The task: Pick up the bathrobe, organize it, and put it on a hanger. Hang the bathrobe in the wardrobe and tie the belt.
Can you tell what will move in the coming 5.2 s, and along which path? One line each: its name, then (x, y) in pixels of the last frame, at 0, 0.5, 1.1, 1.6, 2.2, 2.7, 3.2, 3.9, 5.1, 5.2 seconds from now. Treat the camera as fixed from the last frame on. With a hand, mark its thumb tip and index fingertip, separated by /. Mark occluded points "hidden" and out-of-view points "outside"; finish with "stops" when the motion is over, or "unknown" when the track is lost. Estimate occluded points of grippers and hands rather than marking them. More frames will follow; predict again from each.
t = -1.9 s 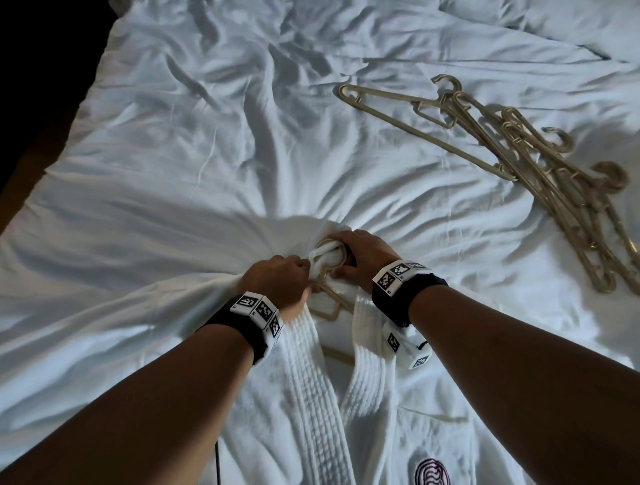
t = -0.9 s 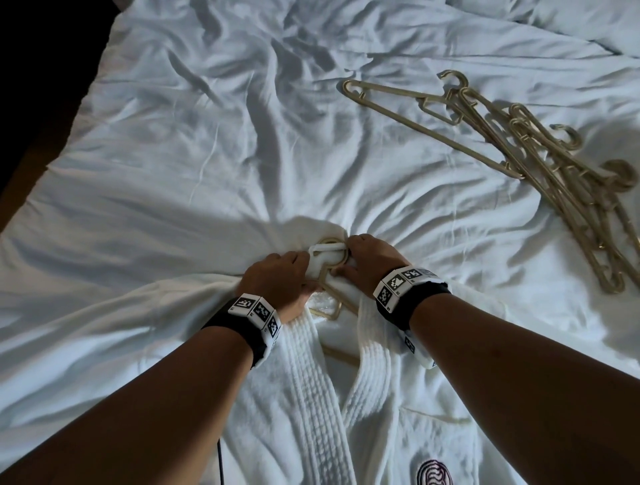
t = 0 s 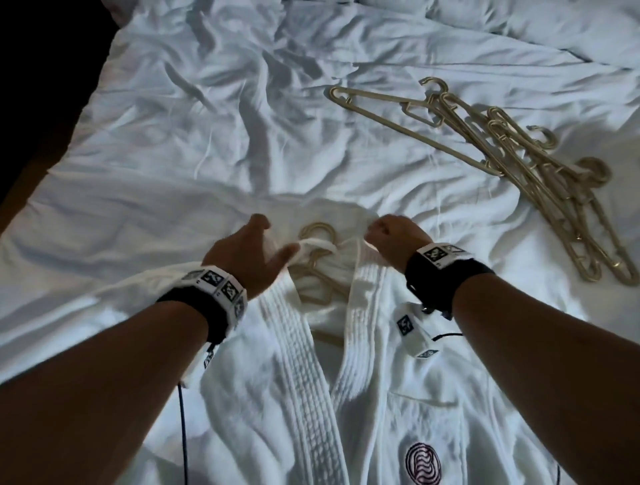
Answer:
white bathrobe: (325, 385) outside hidden hidden hidden hidden hidden hidden hidden hidden
gold hanger: (320, 282) (330, 345) hidden hidden hidden hidden hidden hidden hidden hidden
left hand: (297, 246)/(267, 236) (240, 354)/(222, 331) unknown
right hand: (364, 236)/(367, 239) (392, 389)/(397, 339) unknown

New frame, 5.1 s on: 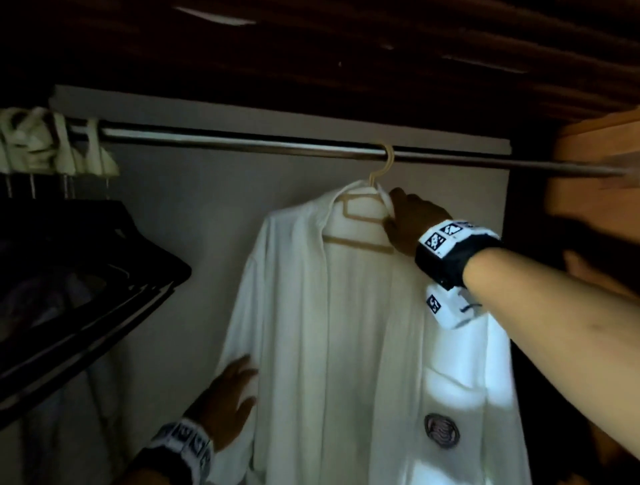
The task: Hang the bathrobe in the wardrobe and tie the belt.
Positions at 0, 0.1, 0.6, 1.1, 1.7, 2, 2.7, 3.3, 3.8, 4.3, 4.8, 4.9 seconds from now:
white bathrobe: (365, 350) (358, 352) (341, 339) (365, 336) (370, 333) (358, 346) (377, 380) (397, 386) (382, 382) (391, 367) (399, 379) (397, 381)
left hand: (260, 396)/(259, 366) (248, 427)/(243, 393) (305, 215)/(305, 177) (355, 211)/(331, 213) (355, 190)/(344, 206) (327, 216)/(306, 205) (319, 417)/(304, 376) outside (229, 481)/(227, 469) (288, 441)/(285, 415) outside (332, 482)/(333, 484)
right hand: (386, 222)/(391, 199) (377, 217)/(387, 192) (371, 208)/(379, 198) (384, 215)/(386, 189) (394, 220)/(395, 201) (433, 233)/(444, 234) (461, 406)/(448, 346) outside (322, 446)/(350, 438) (347, 462)/(351, 470) outside outside

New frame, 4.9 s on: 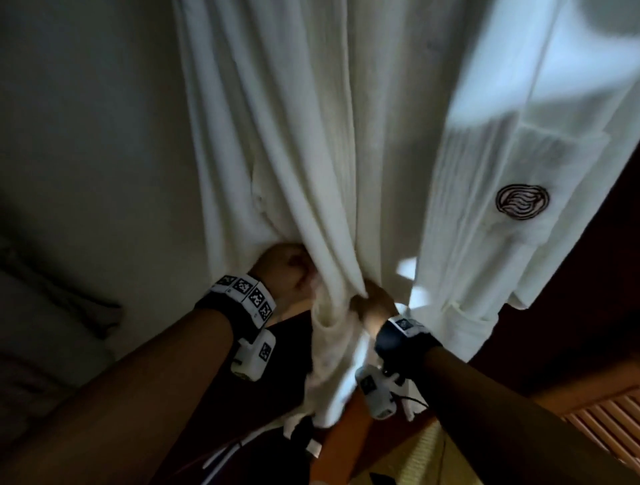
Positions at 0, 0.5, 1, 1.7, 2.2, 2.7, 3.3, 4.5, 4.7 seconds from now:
white bathrobe: (380, 170) (388, 168) (373, 176) (352, 176) (364, 159) (387, 161) (417, 168) (407, 194) (404, 195)
white bathrobe belt: (294, 422) (302, 348) (242, 292) (198, 297) (308, 380) (361, 379) (387, 283) (342, 325) (335, 334)
left hand: (313, 272)/(314, 274) (323, 318)/(308, 285) (220, 314)/(218, 308) (255, 329)/(211, 313) (400, 324)/(343, 293) (359, 313)/(337, 295) (369, 263)/(353, 261) (303, 390)/(316, 369) (284, 404)/(281, 397)
right hand: (349, 302)/(350, 284) (385, 307)/(382, 297) (373, 293)/(369, 281) (412, 334)/(414, 327) (415, 309)/(392, 311) (384, 322)/(387, 288) (447, 302)/(450, 312) (457, 390)/(433, 384) (448, 422)/(420, 411)

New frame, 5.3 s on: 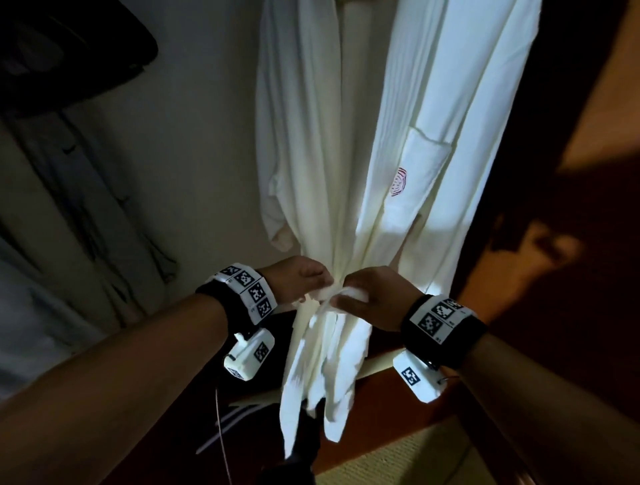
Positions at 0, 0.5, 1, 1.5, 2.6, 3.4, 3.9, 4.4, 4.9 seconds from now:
white bathrobe: (375, 165) (378, 173) (352, 173) (348, 180) (353, 175) (361, 173) (361, 169) (354, 177) (339, 185)
white bathrobe belt: (330, 298) (350, 301) (349, 277) (325, 300) (325, 293) (362, 273) (372, 257) (351, 282) (351, 297)
left hand: (334, 280)/(330, 293) (351, 285)/(350, 297) (343, 285)/(340, 279) (305, 293)/(298, 285) (309, 283)/(301, 288) (314, 262)/(302, 269) (314, 249)/(302, 257) (289, 261)/(278, 269) (292, 268)/(282, 275)
right hand: (333, 299)/(351, 303) (354, 295)/(369, 295) (338, 335)/(345, 303) (411, 342)/(433, 341) (340, 280)/(331, 280) (417, 287)/(417, 286) (448, 264)/(449, 253) (401, 318)/(433, 345) (422, 357)/(425, 350)

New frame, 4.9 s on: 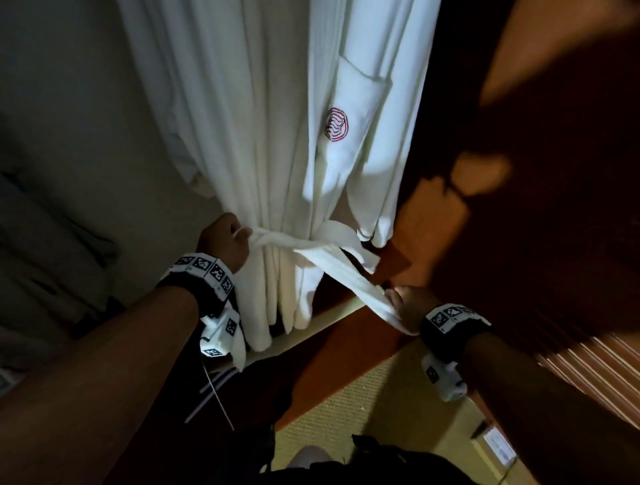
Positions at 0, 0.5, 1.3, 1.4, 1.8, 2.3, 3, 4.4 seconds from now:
white bathrobe: (285, 125) (299, 137) (376, 171) (366, 167) (371, 163) (352, 129) (307, 92) outside
white bathrobe belt: (315, 248) (332, 271) (421, 295) (412, 302) (422, 306) (383, 281) (272, 202) hidden
left hand: (246, 228)/(236, 237) (268, 251)/(257, 261) (346, 284)/(333, 295) (347, 285)/(334, 295) (409, 308)/(387, 305) (429, 307)/(402, 297) (187, 216)/(178, 218) outside
right hand: (391, 295)/(393, 288) (397, 335)/(408, 346) (571, 356)/(579, 383) (580, 373)/(595, 392) (517, 405)/(536, 401) (367, 313)/(375, 280) (369, 212)/(378, 232) outside

